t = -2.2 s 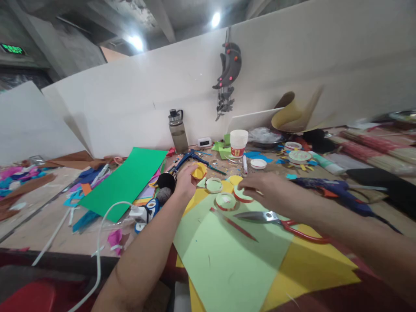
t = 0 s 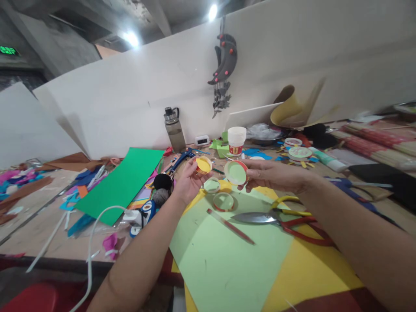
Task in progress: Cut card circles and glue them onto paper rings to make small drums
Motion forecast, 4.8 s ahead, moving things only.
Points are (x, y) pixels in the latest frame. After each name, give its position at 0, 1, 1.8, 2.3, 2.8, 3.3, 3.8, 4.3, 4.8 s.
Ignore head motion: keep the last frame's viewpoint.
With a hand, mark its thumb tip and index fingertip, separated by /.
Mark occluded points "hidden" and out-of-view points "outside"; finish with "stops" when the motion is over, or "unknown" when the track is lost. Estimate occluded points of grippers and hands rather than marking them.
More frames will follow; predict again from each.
red paper ring with yellow card circle: (204, 165) (217, 169) (235, 160) (226, 170) (219, 178) (223, 178) stops
red paper ring with green card circle: (236, 172) hidden (239, 187) stops
white paper ring with green card circle: (211, 185) hidden (211, 184) (212, 189) (206, 176) (215, 176) (219, 178) stops
left hand: (197, 162)/(199, 157) (207, 165)/(218, 164) (216, 189)/(214, 176) (207, 182)/(210, 181) (202, 172)/(202, 165) (223, 184)/(215, 172) (229, 192)/(222, 167) stops
right hand: (244, 171)/(227, 164) (220, 182)/(218, 161) (232, 167)/(232, 150) (226, 176)/(222, 160) (220, 176)/(217, 167) (222, 173)/(221, 167) (222, 172)/(221, 169) (221, 174)/(221, 173) (220, 179)/(217, 167)

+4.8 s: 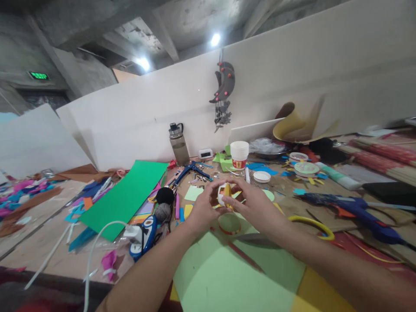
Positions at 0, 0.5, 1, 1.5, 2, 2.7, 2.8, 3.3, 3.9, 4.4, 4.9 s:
red paper ring with yellow card circle: (228, 195) (226, 193) (227, 194) (213, 184) (216, 186) (224, 191) (224, 191) (225, 191) (225, 190) (225, 191) (215, 183)
white paper ring with green card circle: (222, 195) (219, 193) (221, 194) (213, 191) (216, 193) (217, 192) (217, 191) (218, 189) (218, 189) (218, 190) (214, 190)
left hand: (234, 211)/(225, 183) (233, 210)/(223, 183) (235, 211)/(226, 183) (204, 178)/(219, 183) (208, 181)/(219, 184) (230, 206)/(219, 178) (231, 207)/(220, 177) (228, 201)/(219, 177) (226, 201)/(219, 177) (228, 202)/(219, 177) (203, 179)/(217, 180)
right hand: (223, 195)/(220, 182) (223, 197)/(221, 183) (223, 198)/(223, 186) (231, 184)/(227, 178) (226, 195)/(219, 185) (229, 199)/(216, 174) (229, 199)/(216, 176) (232, 197)/(218, 177) (231, 199)/(219, 178) (232, 199)/(218, 179) (233, 185)/(222, 175)

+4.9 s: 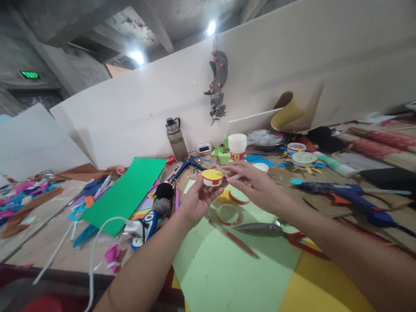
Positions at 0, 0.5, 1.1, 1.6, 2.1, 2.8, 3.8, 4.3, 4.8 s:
red paper ring with yellow card circle: (213, 177) (213, 177) (216, 179) (220, 181) (221, 183) (222, 183) (218, 180) stops
left hand: (201, 173)/(215, 173) (201, 173)/(213, 174) (205, 175)/(217, 175) (214, 185)/(217, 173) (223, 194)/(214, 170) (222, 192)/(217, 171) (208, 176)/(220, 178) (204, 175)/(221, 177) (209, 181)/(217, 175)
right hand: (229, 178)/(219, 168) (226, 183)/(218, 176) (227, 182)/(218, 170) (225, 188)/(217, 171) (227, 191)/(215, 169) (222, 192)/(219, 172) (225, 184)/(218, 170) (227, 181)/(218, 174) (224, 186)/(217, 171)

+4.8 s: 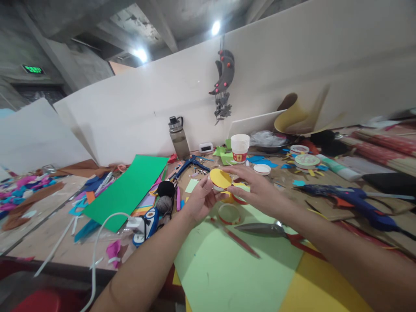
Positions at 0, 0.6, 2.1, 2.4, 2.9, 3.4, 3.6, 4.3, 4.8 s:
red paper ring with yellow card circle: (221, 179) (224, 179) (234, 170) (234, 170) (234, 169) (233, 169) (233, 170) (224, 178) (223, 181)
white paper ring with green card circle: (217, 186) (216, 182) (215, 177) (215, 177) (216, 177) (215, 178) (214, 178) (216, 180) (216, 181)
left hand: (212, 179)/(219, 174) (217, 182)/(221, 172) (208, 176)/(214, 170) (211, 178)/(214, 169) (208, 176)/(216, 170) (216, 183)/(213, 167) (216, 183)/(213, 166) (227, 193)/(218, 169) (226, 194)/(218, 169)
right hand: (227, 185)/(220, 170) (227, 186)/(223, 169) (240, 164)/(238, 168) (239, 165)/(239, 169) (240, 166)/(238, 169) (238, 167)/(239, 169) (237, 169)/(235, 168) (229, 186)/(223, 170) (228, 190)/(220, 169)

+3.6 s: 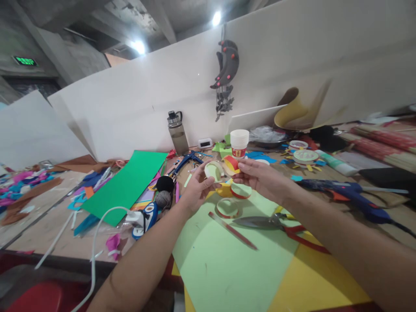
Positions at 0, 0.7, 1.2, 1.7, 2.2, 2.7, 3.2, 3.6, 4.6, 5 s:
red paper ring with yellow card circle: (231, 165) (222, 173) (222, 175) (222, 175) (222, 177) (222, 177) (217, 173) (216, 174) (221, 176) (221, 177)
white paper ring with green card circle: (213, 172) (215, 175) (215, 175) stops
left hand: (215, 178)/(212, 161) (225, 187)/(217, 164) (225, 188)/(217, 164) (225, 188)/(217, 164) (225, 190)/(219, 163) (226, 188)/(220, 163) (209, 170)/(219, 169) (211, 171)/(218, 169) (227, 190)/(217, 165) (227, 191)/(217, 165)
right hand: (236, 164)/(234, 163) (227, 180)/(222, 165) (227, 185)/(219, 164) (226, 185)/(218, 165) (231, 183)/(217, 167) (231, 183)/(216, 170) (228, 183)/(217, 164) (229, 181)/(217, 166) (226, 185)/(219, 166) (228, 184)/(217, 167)

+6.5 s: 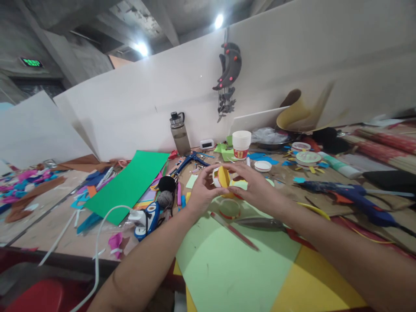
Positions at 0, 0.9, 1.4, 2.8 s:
red paper ring with yellow card circle: (224, 177) (216, 173) (214, 172) (229, 168)
left hand: (230, 191)/(220, 166) (208, 169)/(218, 170) (202, 167)/(219, 170) (218, 178)/(221, 170)
right hand: (227, 185)/(219, 166) (228, 180)/(224, 162) (228, 181)/(220, 166) (233, 173)/(229, 160)

